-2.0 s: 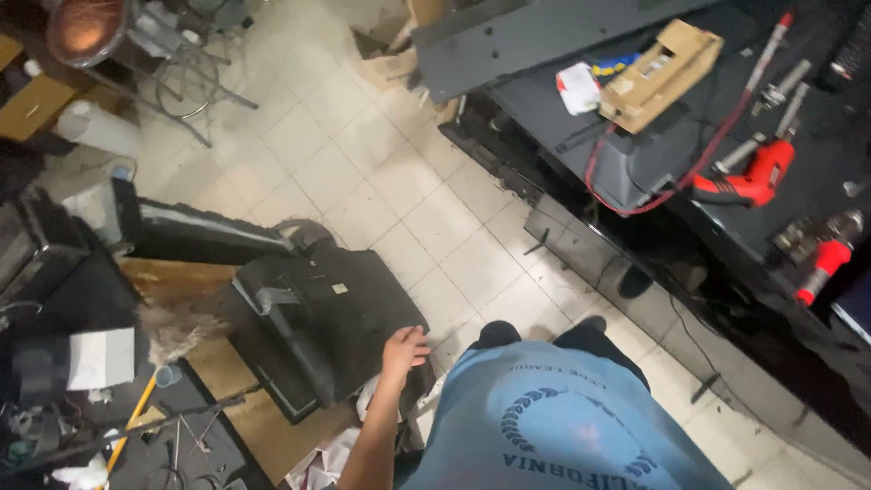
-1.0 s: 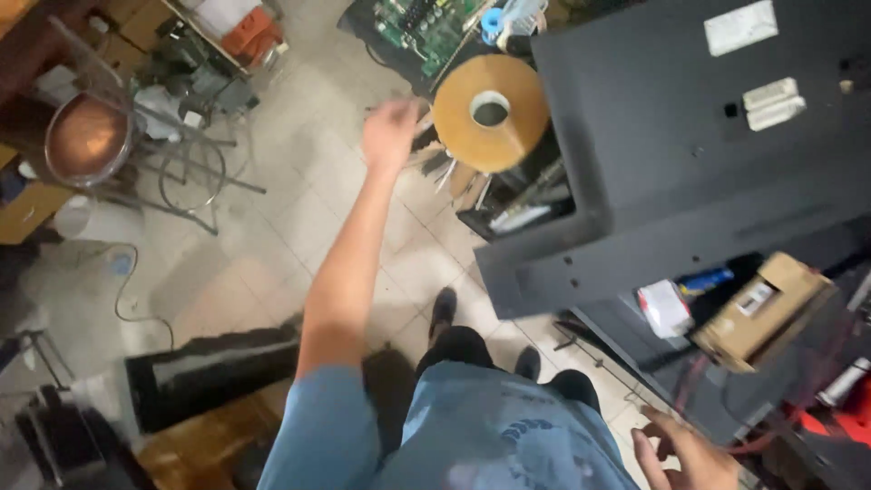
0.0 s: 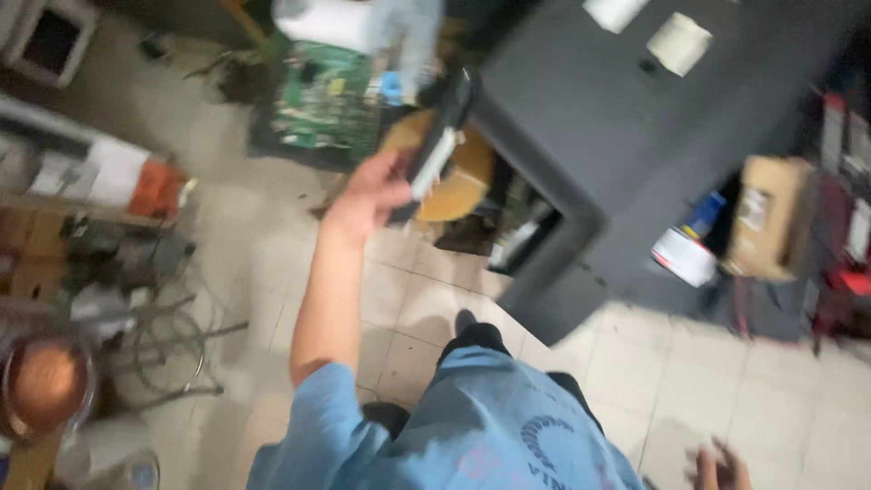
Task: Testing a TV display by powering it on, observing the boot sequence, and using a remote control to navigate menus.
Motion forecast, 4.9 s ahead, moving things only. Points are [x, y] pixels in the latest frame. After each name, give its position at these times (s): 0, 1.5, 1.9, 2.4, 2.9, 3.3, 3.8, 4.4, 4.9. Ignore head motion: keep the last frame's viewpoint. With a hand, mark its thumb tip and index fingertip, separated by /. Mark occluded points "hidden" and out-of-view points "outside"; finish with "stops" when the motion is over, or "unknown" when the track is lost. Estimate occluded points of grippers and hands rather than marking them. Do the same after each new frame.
black remote with long white label: [434, 147] outside outside outside outside outside outside outside outside
left hand: [412, 196]/[423, 155] outside outside outside outside outside outside outside outside
right hand: [714, 449]/[719, 435] outside outside outside outside outside outside outside outside

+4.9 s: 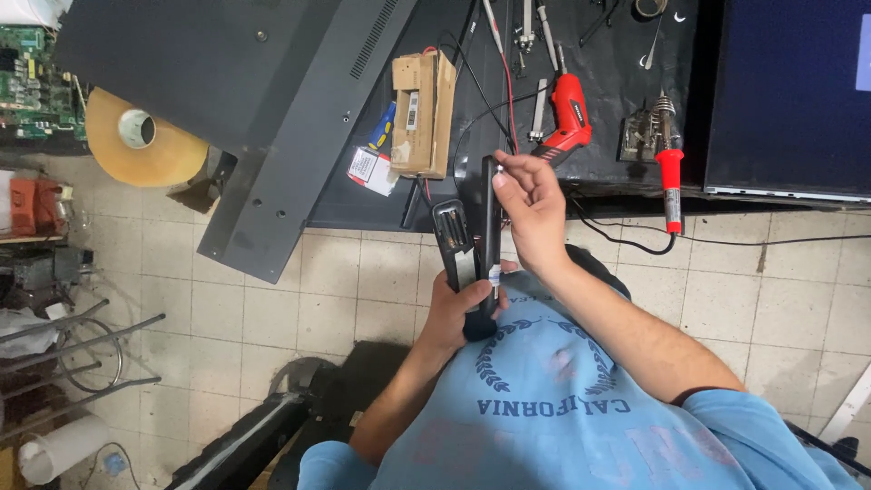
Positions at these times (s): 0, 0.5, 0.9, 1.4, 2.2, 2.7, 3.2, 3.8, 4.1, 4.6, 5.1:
black remote with long white label: [463, 268] [462, 270] [448, 267] [454, 280] [489, 113] [537, 196] [588, 282] [798, 395] [829, 399] [799, 388] [734, 351]
black remote with blue-white tape band: [490, 237] [489, 237] [476, 245] [481, 255] [500, 100] [501, 53] [496, 78] stops
small black battery: hidden hidden hidden hidden hidden hidden [724, 312] [854, 361] outside [802, 337] [775, 316]
small black battery: hidden hidden hidden hidden hidden hidden [770, 336] outside outside [843, 357] [738, 333]
left hand: [494, 283]/[505, 269] [487, 277]/[500, 270] [453, 268]/[488, 274] [470, 280]/[486, 290] [516, 143]/[486, 127] [497, 99]/[472, 59] [571, 262]/[627, 270] [790, 365]/[827, 411] [834, 367]/[843, 420] [806, 354]/[810, 408] [739, 328]/[761, 355]
right hand: [499, 178]/[506, 168] [514, 162]/[521, 159] [503, 207]/[505, 185] [505, 223]/[500, 219] [589, 185]/[578, 187] [614, 311]/[608, 297] [722, 313]/[749, 304] [846, 374]/outside [858, 377]/[866, 384] [793, 345]/[810, 310] [743, 337]/[735, 316]

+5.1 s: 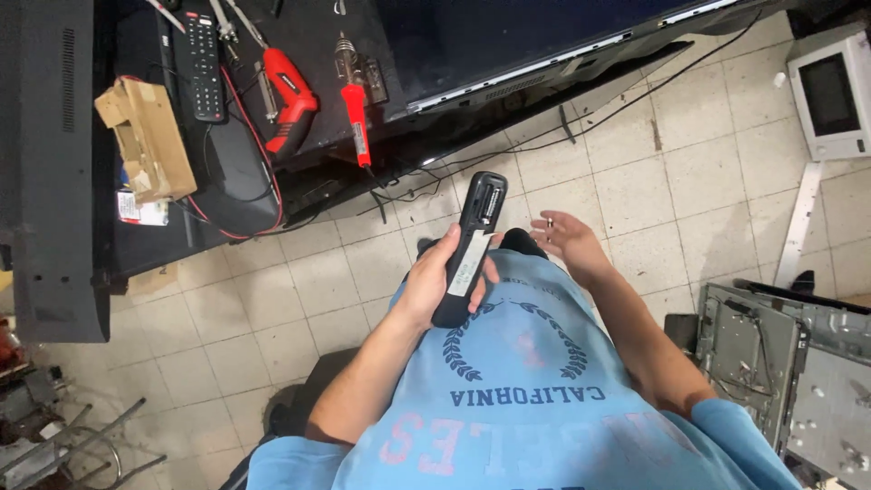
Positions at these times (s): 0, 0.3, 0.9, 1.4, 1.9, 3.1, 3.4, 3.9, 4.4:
black remote with long white label: [470, 249] [482, 253] [483, 271] [492, 246] [541, 209] [592, 178] [608, 168] [594, 166] [589, 160]
small black battery: [548, 225] [558, 208] [501, 224] hidden hidden hidden hidden hidden hidden
left hand: [458, 228]/[502, 242] [469, 229]/[516, 245] [469, 243]/[517, 276] [469, 231]/[487, 250] [535, 217]/[527, 189] [606, 193]/[593, 171] [620, 180]/[608, 161] [604, 176]/[590, 158] [598, 172]/[586, 153]
right hand: [550, 227]/[545, 210] [560, 208]/[563, 193] [503, 227]/[501, 216] [503, 244]/[517, 203] [549, 284]/[540, 277] [675, 261]/[682, 255] [668, 230]/[669, 224] [675, 237]/[679, 235] [668, 231]/[672, 228]

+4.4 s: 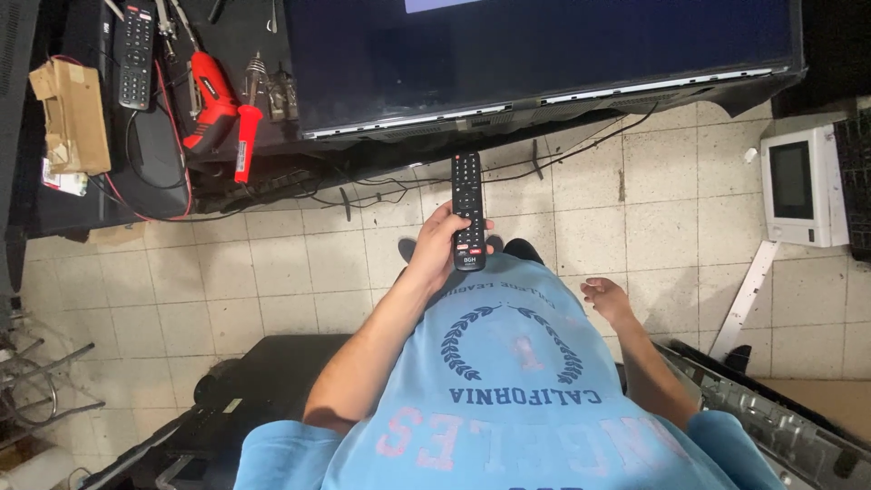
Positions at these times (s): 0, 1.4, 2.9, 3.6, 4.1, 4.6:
black remote with long white label: [468, 211] [458, 217] [454, 219] [457, 216] [448, 179] [459, 194]
left hand: [470, 225]/[471, 203] [462, 213]/[463, 214] [444, 203]/[459, 219] [451, 194]/[462, 209] [447, 155]/[459, 169] [458, 174]/[464, 187]

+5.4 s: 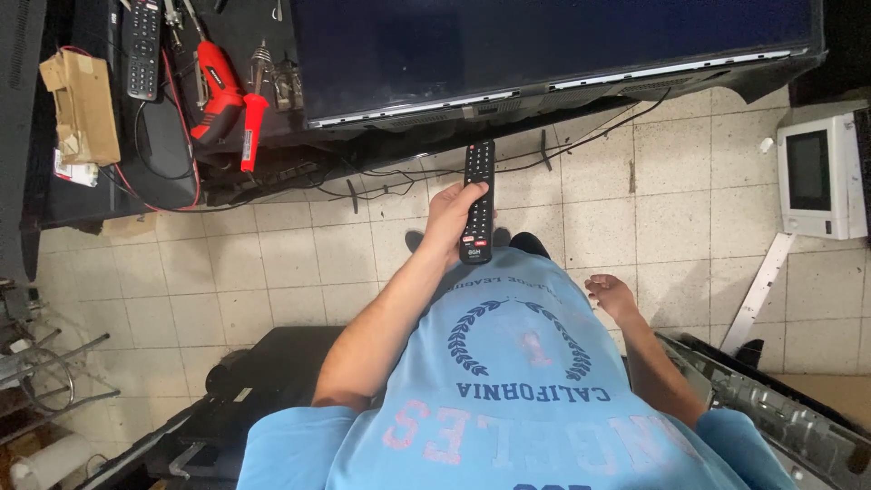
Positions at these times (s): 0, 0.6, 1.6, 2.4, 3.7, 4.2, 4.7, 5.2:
black remote with long white label: [478, 200] [468, 190] [464, 194] [467, 202] [464, 231] [464, 231] [463, 232] [325, 246]
left hand: [489, 187]/[486, 195] [472, 184]/[469, 179] [466, 186]/[468, 184] [474, 184]/[475, 197] [463, 172]/[483, 196] [463, 172]/[484, 195] [487, 211]/[483, 215] [354, 261]/[344, 240]
right hand: [586, 284]/[593, 279] [583, 282]/[592, 279] [584, 281]/[592, 279] [583, 282]/[590, 278] [581, 281]/[589, 280] [581, 281]/[589, 278] [580, 281]/[589, 279] [574, 260]/[572, 258]

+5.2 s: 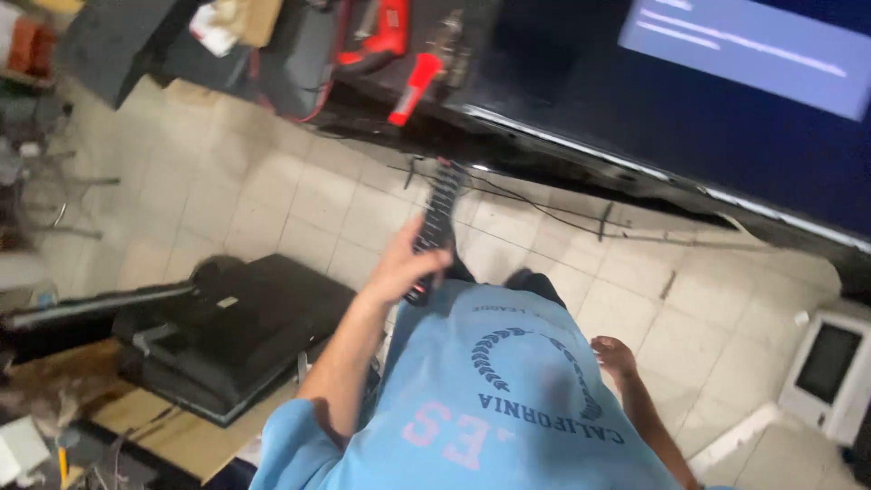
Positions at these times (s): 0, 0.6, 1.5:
black remote with long white label: [435, 229] outside outside
left hand: [452, 255]/[445, 229] [249, 10]/outside outside/[162, 5]
right hand: [598, 340]/[595, 337] [536, 288]/[537, 290] [689, 305]/[685, 301]

